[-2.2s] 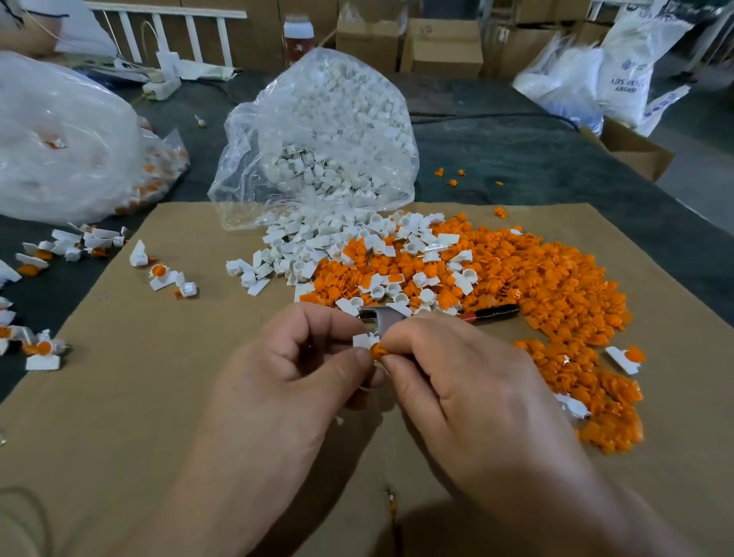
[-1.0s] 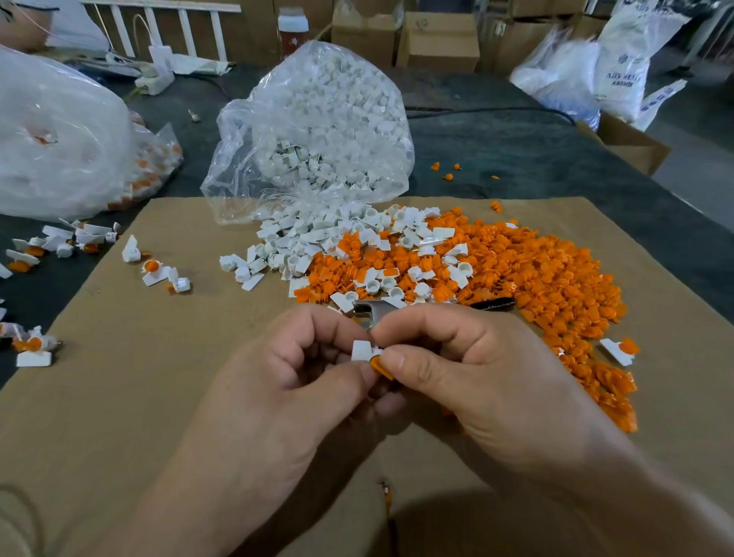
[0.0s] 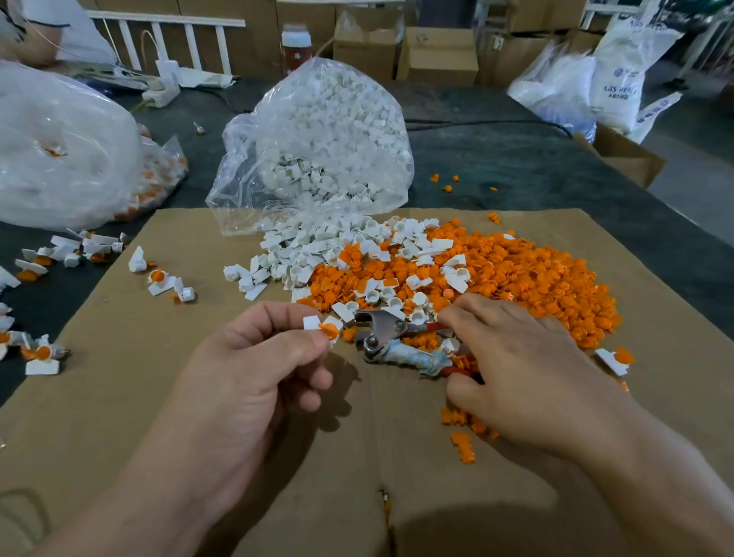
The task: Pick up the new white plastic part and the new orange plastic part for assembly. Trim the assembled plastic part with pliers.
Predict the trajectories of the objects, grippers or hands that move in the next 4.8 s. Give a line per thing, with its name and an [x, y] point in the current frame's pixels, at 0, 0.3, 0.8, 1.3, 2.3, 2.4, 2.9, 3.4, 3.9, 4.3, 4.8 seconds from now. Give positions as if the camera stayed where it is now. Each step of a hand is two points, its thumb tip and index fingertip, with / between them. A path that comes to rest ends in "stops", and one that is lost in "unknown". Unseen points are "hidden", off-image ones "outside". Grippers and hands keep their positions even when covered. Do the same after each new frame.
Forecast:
pliers with red and black handles: [427, 347] [421, 350] [438, 339] [419, 349] [419, 350] [420, 350] [420, 358] [414, 359] [417, 359] [442, 342] [442, 342]
assembled white and orange plastic part: [322, 327] [318, 326] [321, 326] [316, 312] [324, 319] [326, 320] [330, 323] [302, 311] [357, 356] [377, 359] [399, 385]
left hand: [330, 353]/[331, 333] [328, 353]/[326, 330] [343, 359]/[332, 331] [322, 334]/[319, 314] [341, 349]/[331, 326] [329, 342]/[331, 324] [326, 336]/[334, 333] [306, 323]/[304, 322] [350, 361]/[359, 361] [379, 361]/[374, 361] [392, 385]/[385, 361]
right hand: [437, 360]/[430, 288] [422, 392]/[420, 302] [434, 350]/[431, 324] [434, 379]/[414, 332] [429, 379]/[408, 332] [427, 380]/[406, 332] [406, 375]/[433, 386] [389, 380]/[415, 353] [379, 368]/[389, 342] [389, 359]/[393, 373] [400, 380]/[412, 426]

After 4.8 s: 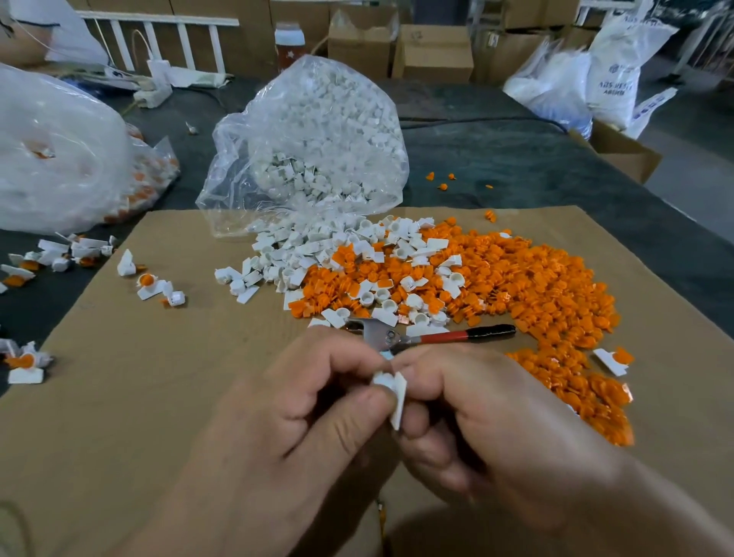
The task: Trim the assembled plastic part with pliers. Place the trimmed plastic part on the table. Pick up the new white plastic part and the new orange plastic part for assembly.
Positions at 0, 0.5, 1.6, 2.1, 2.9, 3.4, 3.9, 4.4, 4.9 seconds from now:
assembled white and orange plastic part: [392, 393] [358, 363] [125, 275] [105, 279] stops
bunch of white plastic parts: [251, 273] [251, 273] [251, 273] [251, 273] [251, 273] [251, 273] [251, 273] [251, 273] [279, 252]
left hand: [383, 394]/[378, 368] [351, 379]/[352, 385] [183, 275]/[222, 288] [327, 348]/[331, 340] [316, 375]/[318, 319] [320, 370]/[329, 337] [344, 362]/[337, 332] [337, 378]/[331, 357] [301, 234]/[274, 219]
right hand: [393, 388]/[405, 436] [364, 376]/[367, 375] [408, 371]/[419, 385] [473, 380]/[490, 376] [394, 383]/[421, 393] [382, 366]/[401, 372] [374, 397]/[388, 394] [392, 422]/[387, 398] [380, 384]/[372, 372]

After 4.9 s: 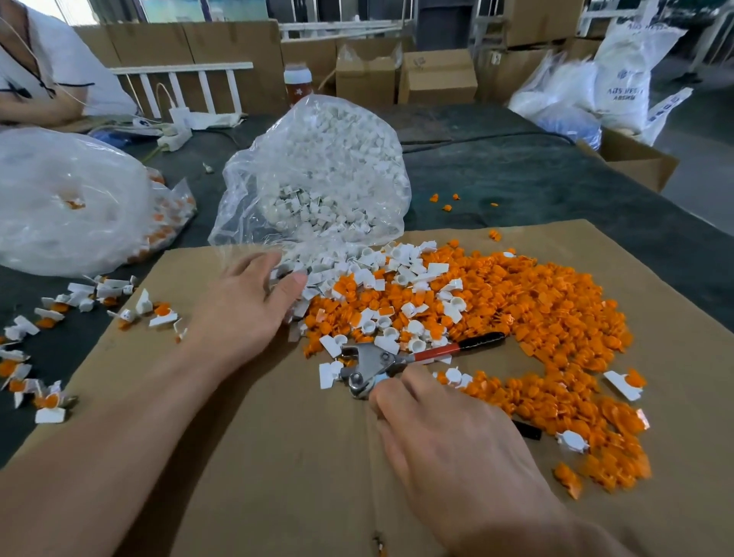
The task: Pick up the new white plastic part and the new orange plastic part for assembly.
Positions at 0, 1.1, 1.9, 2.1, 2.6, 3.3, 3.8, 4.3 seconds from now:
small white plastic part: hidden hidden [315, 418] [303, 416] [349, 365] [343, 390] [355, 375] [359, 385]
small orange plastic part: hidden hidden hidden [390, 398] [417, 355] [427, 372] [386, 388] [373, 398]
bunch of white plastic parts: [281, 285] [345, 369] [349, 445] stops
left hand: [301, 267]/[278, 252] [372, 374]/[341, 306] [325, 418]/[320, 409] [313, 413]/[303, 418] [344, 371]/[355, 351] [381, 435]/[348, 376] [375, 404]/[348, 347] [363, 409]/[361, 396]
right hand: [379, 416]/[370, 404] [374, 416]/[371, 402] [384, 406]/[378, 404] [387, 399]/[391, 406] [416, 359]/[402, 354] [422, 353]/[401, 363] [394, 388]/[382, 372] [382, 407]/[367, 399]

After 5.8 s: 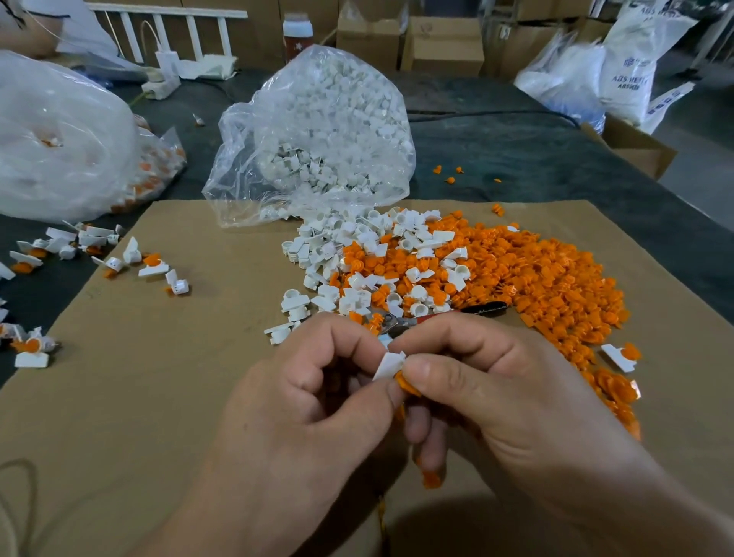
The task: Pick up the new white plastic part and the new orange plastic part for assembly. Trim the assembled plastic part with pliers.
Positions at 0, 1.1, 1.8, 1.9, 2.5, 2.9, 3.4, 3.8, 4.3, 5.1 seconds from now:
pliers with red and black handles: [442, 328] [428, 343] [437, 339] [441, 338] [452, 297] [447, 310] [430, 329] [433, 347] [431, 355] [432, 364]
small white plastic part: [389, 366] [329, 321] [314, 314] [316, 314] [310, 310] [325, 312] [316, 306] [309, 299] [314, 306] [315, 310]
small orange plastic part: [406, 384] [345, 326] [332, 321] [331, 319] [330, 316] [342, 319] [338, 314] [333, 312] [338, 321] [343, 328]
left hand: [403, 400]/[387, 366] [341, 351]/[348, 333] [330, 341]/[335, 325] [330, 341]/[335, 325] [329, 337]/[330, 325] [337, 339]/[337, 323] [346, 342]/[335, 319] [330, 336]/[327, 311] [328, 338]/[333, 317] [329, 340]/[337, 322]
right hand: [405, 364]/[385, 355] [432, 366]/[427, 292] [459, 378]/[451, 312] [464, 370]/[458, 314] [452, 338]/[453, 276] [455, 352]/[445, 293] [451, 370]/[417, 302] [456, 384]/[411, 323] [458, 400]/[407, 329] [444, 402]/[430, 383]

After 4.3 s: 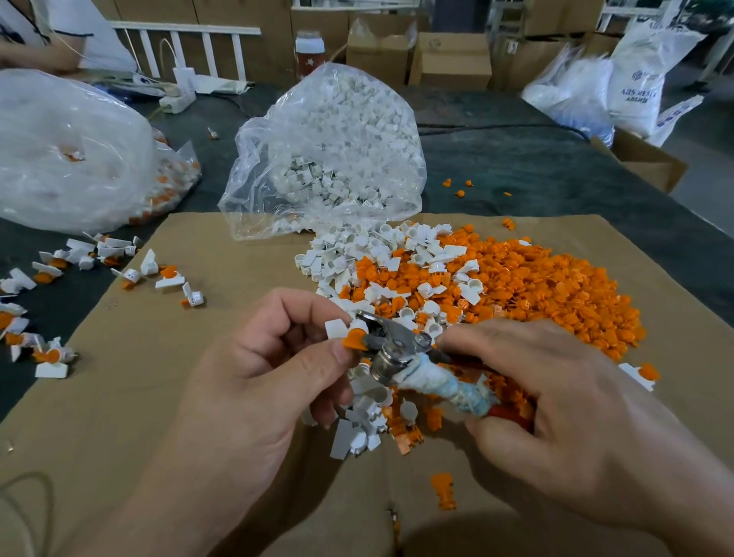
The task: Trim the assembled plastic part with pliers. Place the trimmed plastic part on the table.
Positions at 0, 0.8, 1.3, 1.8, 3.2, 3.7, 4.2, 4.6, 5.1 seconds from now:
pliers with red and black handles: [447, 374] [448, 383] [446, 380] [449, 352] [463, 358] stops
small white plastic part: [339, 330] [338, 335] [331, 329] [379, 365] [425, 400] [354, 334] [118, 291] [57, 330] [57, 330]
small orange plastic part: [356, 340] [361, 347] [358, 341] [387, 373] [421, 386] [364, 332] hidden hidden hidden
small white plastic part: hidden hidden hidden hidden hidden hidden hidden [327, 400] [344, 372]
left hand: [346, 357]/[351, 335] [347, 359]/[354, 340] [345, 348]/[352, 333] [371, 373]/[382, 359] [405, 399]/[399, 397] [322, 331]/[337, 355] [201, 278]/[226, 280] [348, 410]/[325, 379] [364, 384]/[357, 343]
right hand: [475, 421]/[423, 347] [462, 423]/[446, 402] [451, 418]/[443, 391] [434, 388]/[451, 330] [410, 406]/[417, 427] [419, 392]/[449, 422] [387, 452]/[420, 439] [367, 499]/[383, 504] [411, 365]/[403, 391]

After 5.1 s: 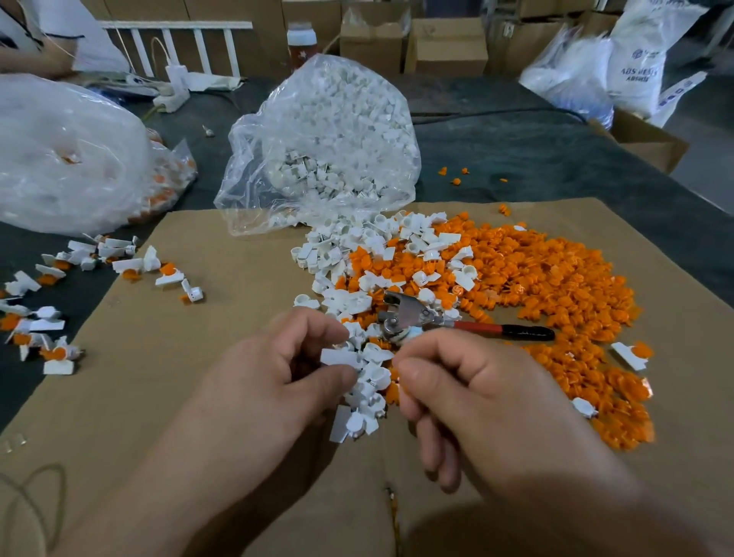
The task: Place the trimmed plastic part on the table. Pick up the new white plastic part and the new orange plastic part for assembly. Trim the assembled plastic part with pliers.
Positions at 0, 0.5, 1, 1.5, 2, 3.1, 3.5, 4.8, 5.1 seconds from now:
pliers with red and black handles: [453, 339] [453, 339] [453, 339] [453, 339] [453, 339] [453, 339] [453, 339] [432, 341] [431, 347]
small white plastic part: [339, 358] [368, 348] [371, 342] [385, 351] [385, 356] [396, 378] [376, 360] [324, 312] [319, 309]
small orange plastic part: [396, 373] [429, 350] [407, 351] [403, 357] [400, 368] [412, 395] [392, 373] [340, 320] [335, 316]
left hand: [360, 370]/[351, 330] [377, 376]/[368, 322] [381, 387]/[376, 345] [390, 397]/[395, 361] [405, 397]/[406, 372] [415, 410]/[408, 371] [393, 392]/[392, 368] [342, 346]/[333, 322] [338, 344]/[331, 320]
right hand: [404, 349]/[396, 374] [428, 343]/[406, 341] [415, 347]/[399, 350] [407, 366]/[389, 356] [400, 369]/[390, 369] [405, 386]/[400, 358] [424, 362]/[417, 339] [448, 382]/[430, 329] [453, 388]/[432, 336]

